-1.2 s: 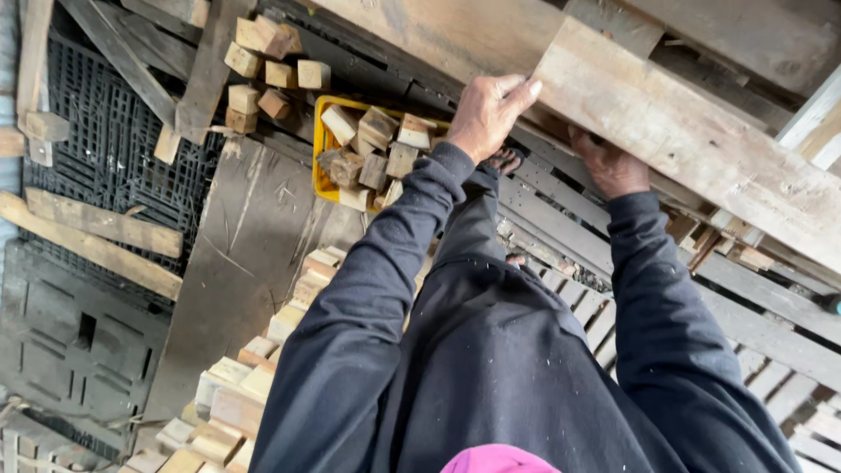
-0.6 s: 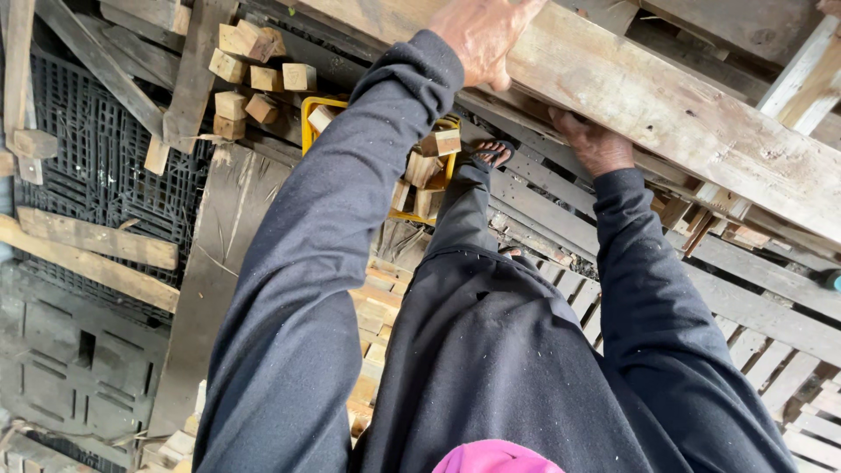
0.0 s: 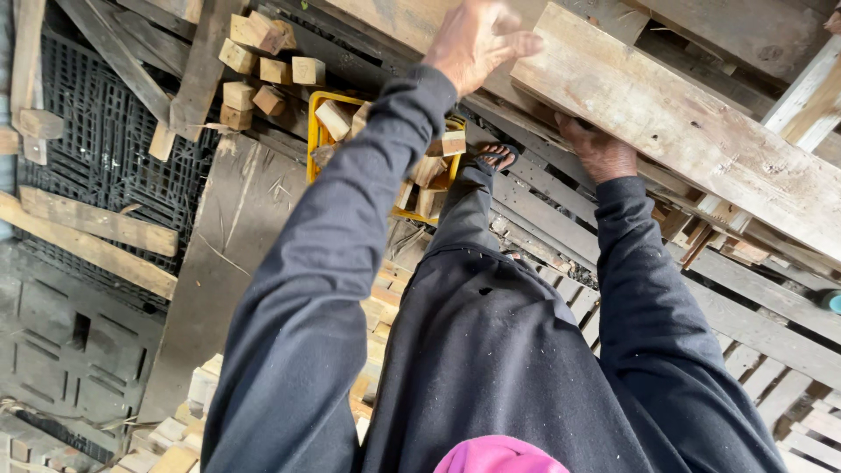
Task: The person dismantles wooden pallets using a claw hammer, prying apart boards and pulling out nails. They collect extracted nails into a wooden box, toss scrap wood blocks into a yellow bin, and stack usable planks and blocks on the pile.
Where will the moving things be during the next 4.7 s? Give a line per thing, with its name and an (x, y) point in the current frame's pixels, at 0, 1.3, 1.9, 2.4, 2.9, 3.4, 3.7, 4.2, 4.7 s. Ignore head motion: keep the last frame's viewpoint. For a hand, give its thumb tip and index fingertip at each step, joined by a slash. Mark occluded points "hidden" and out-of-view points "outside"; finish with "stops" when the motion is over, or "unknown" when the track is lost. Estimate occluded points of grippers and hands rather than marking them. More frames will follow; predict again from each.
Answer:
pale wooden plank: (696, 135) (699, 141) (733, 158) stops
claw hammer with black grip: hidden hidden outside outside (661, 174) (636, 185) (638, 182) (632, 160) (677, 141)
bunch of nails: hidden hidden (451, 142) (575, 90) (547, 107) (543, 89) (555, 62) (547, 55) hidden
single nail: hidden hidden hidden hidden hidden hidden (591, 48) (569, 74) (593, 65)
right hand: (547, 109)/(554, 70) (546, 111)/(556, 79) (710, 195)/(713, 165) outside (621, 254)/(624, 232) (607, 232)/(607, 233) (608, 231)/(602, 236) (613, 228)/(609, 235) (667, 205)/(657, 210)

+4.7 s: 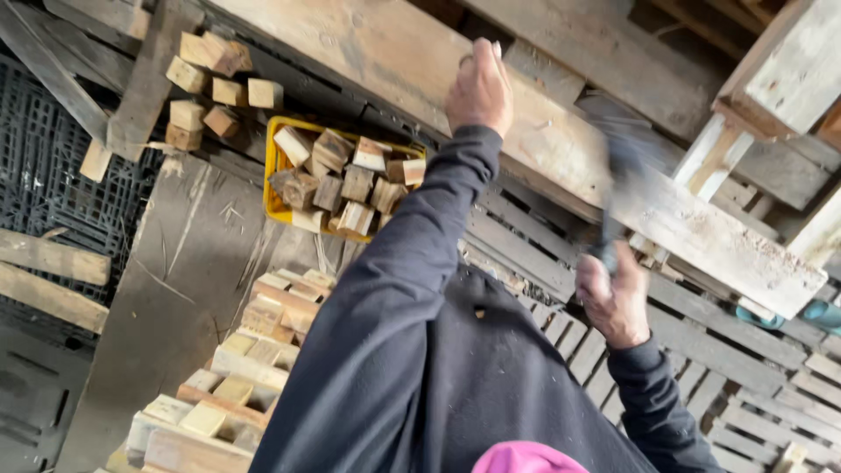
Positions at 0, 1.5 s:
claw hammer with black grip: (611, 204) (545, 259)
left hand: (500, 40)/(488, 42) (472, 53)/(465, 63)
right hand: (605, 250)/(597, 253) (514, 246)/(507, 255)

